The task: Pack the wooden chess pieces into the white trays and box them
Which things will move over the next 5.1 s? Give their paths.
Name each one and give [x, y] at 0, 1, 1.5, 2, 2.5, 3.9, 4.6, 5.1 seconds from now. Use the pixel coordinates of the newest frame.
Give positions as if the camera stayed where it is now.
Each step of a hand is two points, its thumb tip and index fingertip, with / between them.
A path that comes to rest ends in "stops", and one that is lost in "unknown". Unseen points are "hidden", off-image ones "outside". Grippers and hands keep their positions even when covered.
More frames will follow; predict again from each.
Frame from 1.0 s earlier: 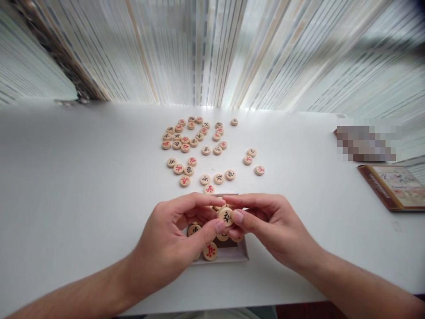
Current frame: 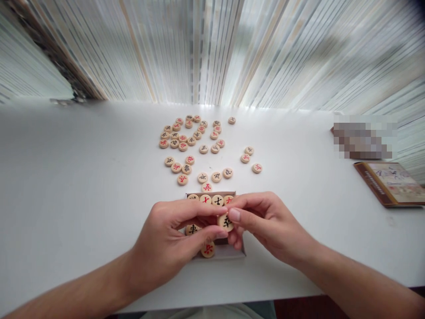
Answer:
wooden chess piece with black character: [226, 222] [226, 220] [226, 218] [225, 215] [222, 212] [234, 227] [228, 232] [229, 234]
left hand: [225, 230]/[239, 214] [218, 228]/[236, 220] [216, 225]/[228, 218] [218, 223]/[228, 211] [218, 220]/[221, 205] [225, 238]/[241, 227] [223, 230]/[231, 227] [223, 224]/[238, 228]
right hand: [225, 221]/[222, 225] [221, 248]/[217, 222] [227, 227]/[223, 219] [227, 225]/[221, 205] [227, 227]/[220, 204] [219, 247]/[235, 235] [220, 254]/[226, 237] [222, 255]/[233, 238]

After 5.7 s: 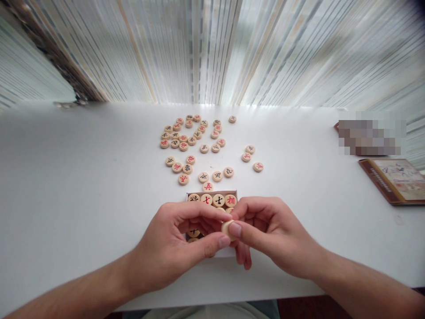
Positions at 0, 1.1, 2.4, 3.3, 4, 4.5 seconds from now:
wooden chess piece with black character: [229, 229] [225, 223] [224, 247] stops
left hand: [230, 238]/[238, 224] [214, 222]/[225, 222] [204, 210]/[217, 212] [204, 211]/[218, 213] [204, 211]/[218, 213] [200, 206]/[213, 207]
right hand: [223, 242]/[232, 235] [227, 234]/[221, 217] [227, 252]/[220, 251] [231, 256]/[240, 266] [229, 260]/[231, 264] [236, 220]/[235, 230]

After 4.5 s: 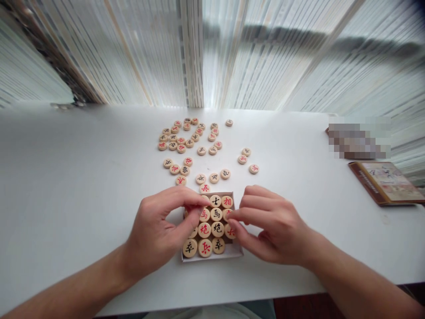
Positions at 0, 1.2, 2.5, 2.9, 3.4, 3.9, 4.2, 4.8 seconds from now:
wooden chess piece with black character: [246, 152] [264, 158] [205, 205] [207, 209] [209, 214] [207, 210] [209, 209] [218, 219]
left hand: [198, 207]/[210, 208] [194, 198]/[202, 197] [204, 209]/[211, 210] [206, 212]/[211, 214] [210, 218]/[214, 215] [207, 217]/[218, 202] [210, 219]/[221, 198] [212, 228]/[230, 212]
right hand: [232, 220]/[231, 230] [266, 159]/[263, 157] [207, 208]/[208, 208] [210, 214]/[202, 209] [203, 225]/[208, 215] [210, 216]/[208, 210] [211, 229]/[208, 204] [204, 248]/[218, 221]

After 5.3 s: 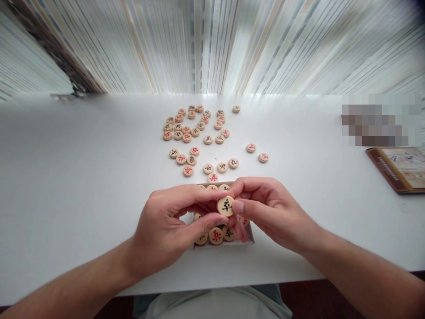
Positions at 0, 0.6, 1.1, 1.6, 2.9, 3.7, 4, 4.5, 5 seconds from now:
wooden chess piece with black character: [226, 206] [232, 208] [227, 211] [230, 210] [222, 198] [221, 196] [220, 194] [221, 195] [222, 197]
left hand: [226, 219]/[239, 195] [223, 219]/[247, 201] [224, 220]/[242, 201] [221, 220]/[242, 202] [217, 209]/[221, 195] [225, 214]/[227, 185] [225, 206]/[228, 186] [223, 203]/[226, 189] [224, 215]/[233, 188]
right hand: [225, 207]/[226, 209] [218, 235]/[232, 215] [220, 225]/[232, 217] [227, 246]/[232, 214] [225, 208]/[222, 196] [223, 217]/[219, 185] [224, 213]/[221, 182] [223, 212]/[224, 197] [222, 217]/[224, 194]

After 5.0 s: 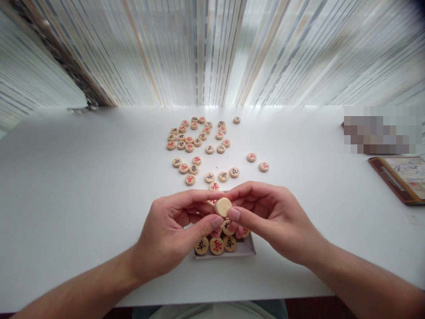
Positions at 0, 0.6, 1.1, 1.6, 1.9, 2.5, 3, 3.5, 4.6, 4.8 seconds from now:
wooden chess piece with black character: [223, 207] [222, 206] [233, 216] [229, 217] [229, 217] [224, 211] [226, 216] [225, 217] [238, 231] [242, 242]
left hand: [225, 225]/[233, 199] [223, 220]/[226, 197] [224, 226]/[236, 216] [224, 225]/[232, 210] [224, 228]/[231, 211] [222, 215]/[227, 201] [230, 219]/[244, 196] [226, 210]/[235, 198] [216, 206]/[219, 188] [217, 205]/[220, 194]
right hand: [222, 228]/[225, 204] [224, 232]/[225, 203] [219, 239]/[229, 218] [222, 240]/[226, 215] [222, 237]/[222, 213] [228, 221]/[224, 214] [225, 223]/[222, 207] [224, 228]/[222, 213] [241, 238]/[239, 234] [247, 251]/[244, 246]

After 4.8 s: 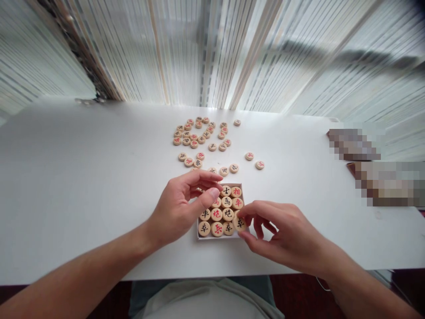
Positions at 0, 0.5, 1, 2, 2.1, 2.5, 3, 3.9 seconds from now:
wooden chess piece with black character: [240, 223] [232, 229] [231, 228] stops
left hand: [222, 189]/[224, 181] [203, 172]/[212, 170] [205, 172]/[214, 171] [195, 164]/[204, 161] [190, 159]/[198, 158] [194, 163]/[196, 165] [198, 170]/[200, 170] [198, 169]/[200, 168]
right hand: [244, 231]/[242, 226] [235, 235]/[232, 228] [239, 235]/[237, 235] [253, 176]/[258, 182] [260, 142]/[264, 151] [246, 161]/[242, 160] [233, 167]/[226, 166] [225, 172]/[224, 169]

